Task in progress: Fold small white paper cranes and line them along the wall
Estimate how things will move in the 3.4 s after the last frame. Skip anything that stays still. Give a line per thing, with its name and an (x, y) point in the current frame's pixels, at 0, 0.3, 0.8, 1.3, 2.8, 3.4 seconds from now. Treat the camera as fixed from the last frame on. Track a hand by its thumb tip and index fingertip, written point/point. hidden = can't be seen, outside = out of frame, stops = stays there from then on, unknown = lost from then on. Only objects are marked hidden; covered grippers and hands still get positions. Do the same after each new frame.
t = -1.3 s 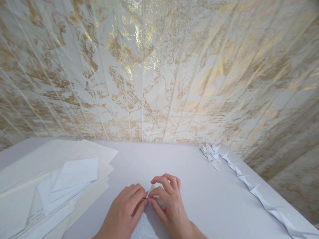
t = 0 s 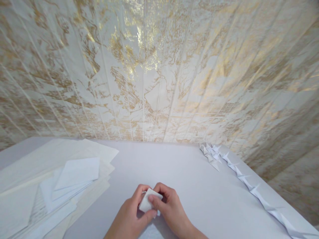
small folded white origami paper: (150, 201) (151, 195) (154, 199) (152, 202) (150, 201) (148, 197)
left hand: (154, 208)/(152, 195) (150, 196)/(148, 191) (156, 204)/(155, 202) unknown
right hand: (148, 196)/(153, 202) (153, 189)/(157, 196) (153, 188)/(157, 199) (152, 190)/(156, 203) (152, 191)/(150, 185) (163, 203)/(148, 203)

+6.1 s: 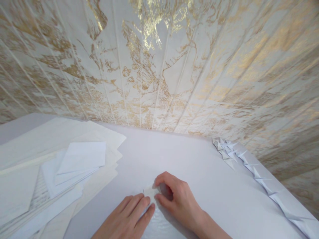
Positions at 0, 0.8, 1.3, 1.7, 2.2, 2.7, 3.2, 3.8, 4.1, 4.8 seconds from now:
small folded white origami paper: (151, 197) (153, 198) (154, 199) (153, 205) (153, 209) (154, 208) (152, 218) stops
right hand: (163, 196)/(156, 190) (169, 196)/(157, 185) (152, 213)/(152, 183) (163, 189)/(158, 175) (154, 226)/(155, 179) (165, 209)/(157, 191) (164, 220)/(153, 211) (152, 233)/(151, 216) (160, 222)/(152, 221) (159, 226)/(155, 237)

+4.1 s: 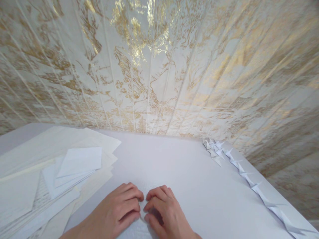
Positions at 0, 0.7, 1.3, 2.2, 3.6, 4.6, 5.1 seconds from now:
small folded white origami paper: (143, 212) (143, 213) (142, 214) (141, 213) (140, 213) (143, 218) (146, 213)
left hand: (139, 209)/(137, 221) (142, 206)/(138, 214) (141, 205)/(138, 212) (141, 199)/(143, 208) (140, 200)/(144, 209) (140, 213)/(137, 223) (135, 208)/(145, 217)
right hand: (152, 216)/(144, 215) (150, 218)/(146, 227) (151, 218)/(145, 227) (150, 221)/(147, 230) (153, 224)/(151, 233) (150, 221)/(147, 213) (159, 213)/(147, 217)

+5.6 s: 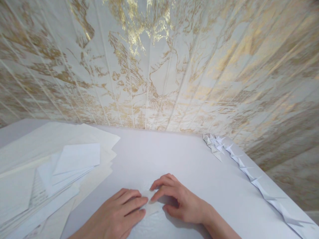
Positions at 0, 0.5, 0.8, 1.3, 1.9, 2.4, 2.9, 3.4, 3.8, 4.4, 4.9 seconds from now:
small folded white origami paper: (149, 204) (148, 202) (147, 201) (147, 200) (147, 200) (148, 200) (148, 201) (146, 206) (149, 204) (143, 208) (143, 211)
left hand: (128, 216)/(148, 218) (139, 217)/(148, 220) (138, 219)/(144, 227) (139, 219)/(152, 217) (138, 219)/(152, 218) (137, 217)/(151, 216) (130, 217)/(149, 216) (124, 222)/(149, 213) (130, 223)/(153, 211) (140, 219)/(144, 206) (135, 213)/(138, 223)
right hand: (167, 207)/(151, 206) (153, 203)/(155, 205) (154, 201)/(154, 203) (154, 199)/(155, 201) (155, 200)/(154, 202) (155, 205)/(151, 195) (163, 199)/(152, 193) (157, 203)/(151, 188) (146, 218)/(146, 186) (162, 201)/(152, 183) (146, 220)/(144, 214)

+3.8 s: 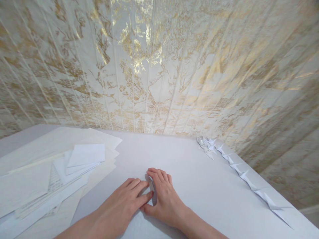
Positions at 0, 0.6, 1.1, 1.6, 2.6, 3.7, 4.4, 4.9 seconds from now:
small folded white origami paper: (149, 193) (143, 196) (143, 198) (142, 194) stops
left hand: (132, 209)/(152, 199) (140, 205)/(144, 195) (137, 199)/(139, 208) (135, 193)/(134, 199) (134, 193)/(140, 194) (133, 194)/(139, 194) (135, 195)/(138, 201) (141, 198)/(142, 198)
right hand: (146, 206)/(145, 177) (160, 190)/(151, 174) (146, 207)/(144, 200) (148, 196)/(149, 197) (146, 195)/(142, 194) (150, 200)/(147, 205) (154, 196)/(145, 193) (149, 192)/(143, 194)

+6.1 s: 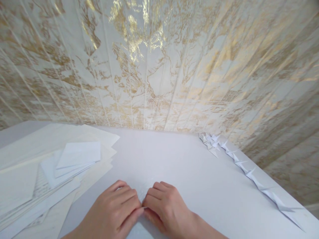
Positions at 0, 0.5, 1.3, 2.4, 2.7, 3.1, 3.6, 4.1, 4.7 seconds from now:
small folded white origami paper: (143, 207) (142, 204) (142, 207) (158, 173) (156, 175) (155, 181) (153, 188) (150, 188) (151, 192)
left hand: (141, 203)/(135, 219) (141, 201)/(135, 215) (138, 206)/(135, 216) (158, 168)/(153, 174) (154, 173)/(154, 173) (156, 174)/(148, 185) (153, 179)/(143, 188) (148, 181)/(146, 185) (140, 200)/(158, 194)
right hand: (138, 212)/(147, 214) (143, 205)/(150, 217) (143, 209)/(149, 217) (163, 173)/(164, 178) (161, 176)/(162, 180) (162, 174)/(161, 176) (161, 186)/(153, 175) (162, 191)/(150, 178) (165, 200)/(151, 184)

